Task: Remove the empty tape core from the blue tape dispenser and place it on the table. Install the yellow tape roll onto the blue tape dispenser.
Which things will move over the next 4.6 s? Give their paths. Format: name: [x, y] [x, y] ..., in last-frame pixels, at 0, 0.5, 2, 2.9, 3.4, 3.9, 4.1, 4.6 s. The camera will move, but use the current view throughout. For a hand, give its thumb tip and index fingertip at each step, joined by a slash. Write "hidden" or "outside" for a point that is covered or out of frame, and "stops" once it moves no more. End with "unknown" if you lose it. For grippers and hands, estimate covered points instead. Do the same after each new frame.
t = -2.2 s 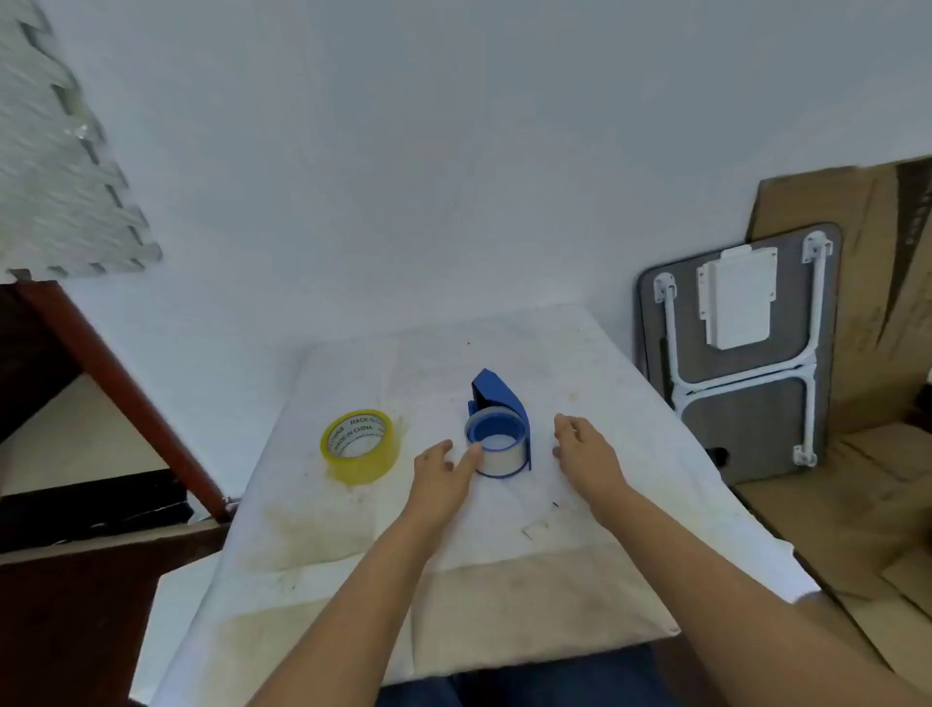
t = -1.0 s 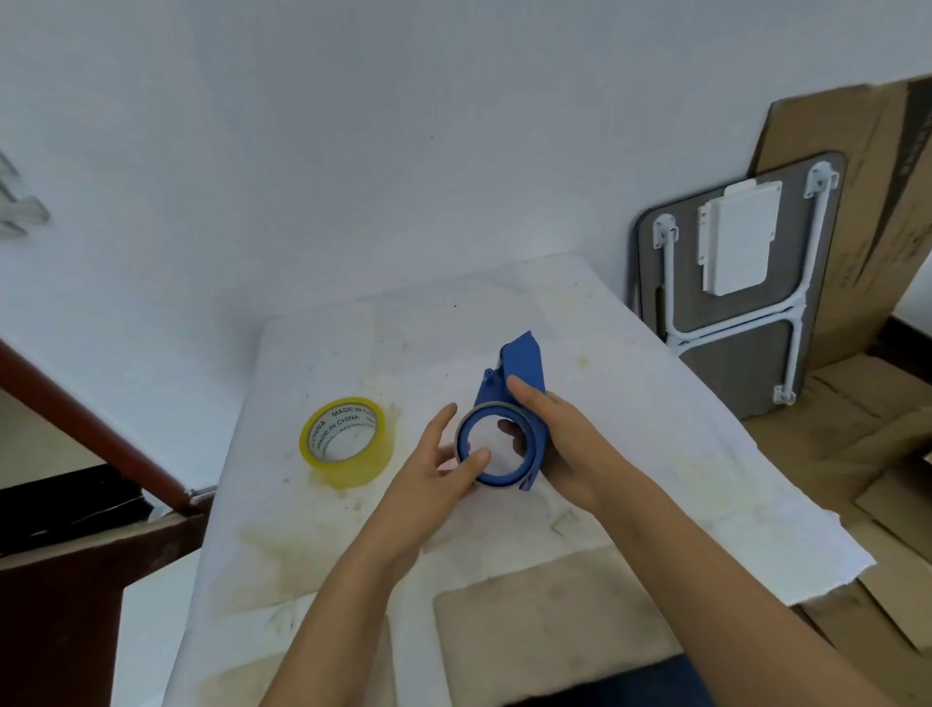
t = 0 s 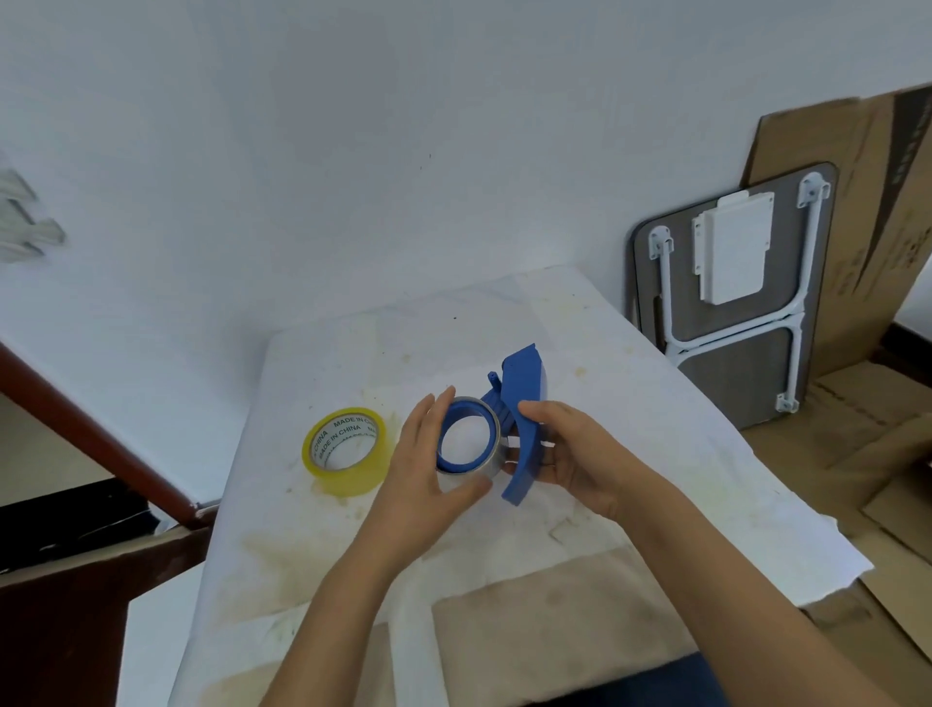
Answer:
blue tape dispenser: [511, 415] [531, 418] [482, 452] [442, 508] [442, 508] [442, 508] [442, 508] [472, 473]
empty tape core: [469, 436] [432, 422] [412, 376] stops
yellow tape roll: [347, 450] [347, 450] [347, 450] [422, 430] [442, 427] [441, 435] [409, 430] [434, 452]
left hand: [486, 477]/[451, 388] [452, 427]/[402, 371] [328, 434]/[299, 402] [384, 435]/[396, 423] [408, 429]/[409, 403] [463, 476]/[408, 378] [426, 449]/[396, 390] [427, 449]/[451, 438]
right hand: [517, 409]/[510, 412] [530, 399]/[532, 397] [489, 411]/[501, 425] [464, 374]/[457, 392] [467, 407]/[447, 405] [465, 398]/[439, 404] [511, 375]/[509, 371] [468, 435]/[495, 437]

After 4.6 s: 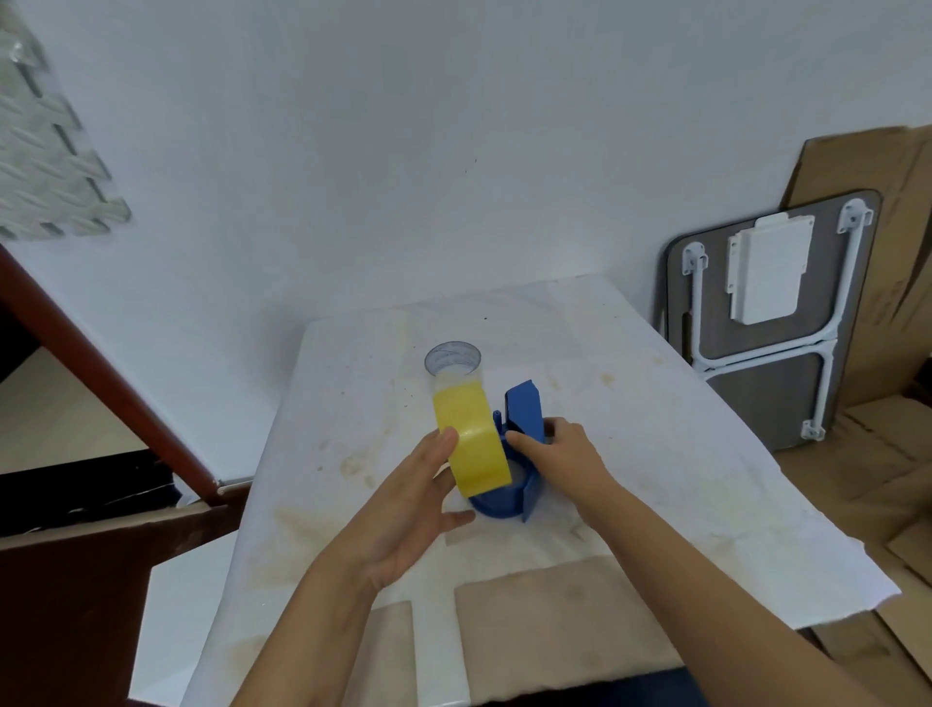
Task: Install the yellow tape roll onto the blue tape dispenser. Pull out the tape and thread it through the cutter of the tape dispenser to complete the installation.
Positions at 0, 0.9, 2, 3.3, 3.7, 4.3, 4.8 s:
blue tape dispenser: [518, 452] [547, 439] [551, 435] [564, 419] [558, 419] [521, 425] [517, 423]
yellow tape roll: [472, 437] [488, 442] [485, 443] [516, 463] [516, 469] [493, 480] [494, 475]
left hand: [465, 435]/[484, 428] [504, 443]/[477, 396] [515, 464]/[443, 385] [491, 435]/[504, 449] [531, 449]/[521, 450] [508, 436]/[509, 426] [509, 434]/[508, 424]
right hand: [499, 428]/[522, 434] [511, 430]/[522, 431] [531, 421]/[547, 411] [557, 416]/[526, 414] [564, 392]/[528, 385] [527, 414]/[521, 402] [521, 413]/[524, 420]

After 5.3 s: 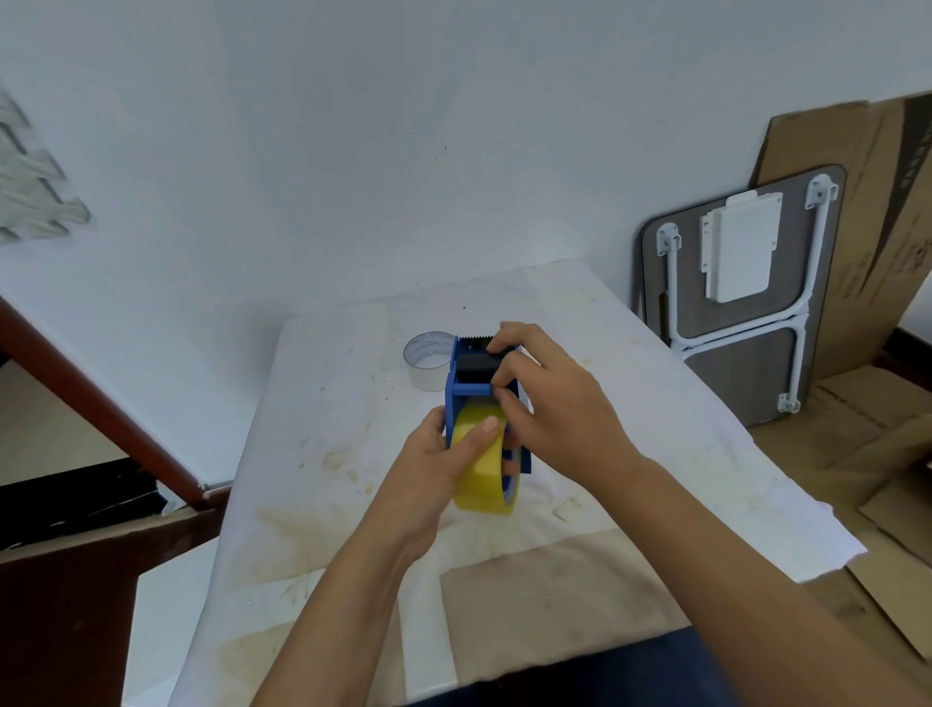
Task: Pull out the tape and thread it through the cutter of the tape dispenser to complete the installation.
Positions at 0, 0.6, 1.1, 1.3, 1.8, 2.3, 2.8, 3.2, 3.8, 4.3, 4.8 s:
blue tape dispenser: [481, 396] [491, 408] [489, 410] [488, 411] [483, 410] [486, 419] [483, 417] [492, 431] [487, 431] [493, 423] [489, 421]
yellow tape roll: [484, 459] [495, 469] [487, 472] [487, 472] [485, 467] [488, 485] [488, 479] [492, 493] [475, 502] [476, 489] [471, 477]
left hand: [498, 418]/[491, 406] [514, 446]/[487, 419] [513, 446]/[496, 406] [510, 444]/[493, 408] [517, 448]/[483, 381] [514, 462]/[495, 405] [513, 460]/[492, 400] [517, 461]/[499, 404] [517, 454]/[496, 396] [501, 480]/[506, 414] [510, 462]/[489, 383]
right hand: [503, 385]/[506, 391] [504, 382]/[502, 381] [506, 370]/[499, 371] [489, 382]/[492, 376] [490, 375]/[496, 376] [490, 377]/[496, 380] [493, 366]/[499, 376] [508, 352]/[514, 366] [519, 342]/[519, 360] [531, 327]/[530, 347] [531, 321]/[531, 345]

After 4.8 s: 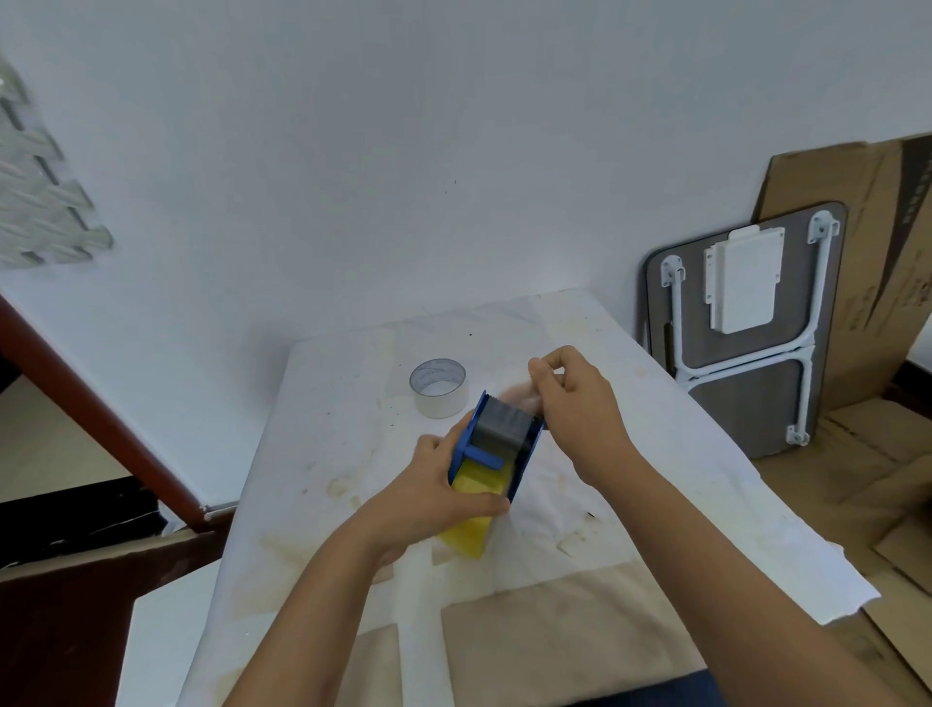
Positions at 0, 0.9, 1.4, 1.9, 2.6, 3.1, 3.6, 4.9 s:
blue tape dispenser: [494, 452] [479, 440] [479, 436] [485, 434] [501, 429] [507, 430] [517, 425] [527, 346]
yellow tape roll: [475, 509] [458, 502] [457, 500] [471, 495] [484, 468] hidden hidden [587, 347]
left hand: [514, 494]/[494, 413] [476, 496]/[494, 418] [475, 480]/[506, 431] [464, 449]/[484, 377] [422, 364]/[435, 347] [458, 392]/[462, 383] [463, 400]/[464, 402] [450, 389]/[441, 376]
right hand: [536, 353]/[536, 377] [509, 403]/[500, 416] [503, 390]/[473, 407] [488, 370]/[460, 415] [492, 377]/[483, 421] [492, 414]/[515, 427] [501, 423]/[533, 422] [519, 355]/[542, 335]

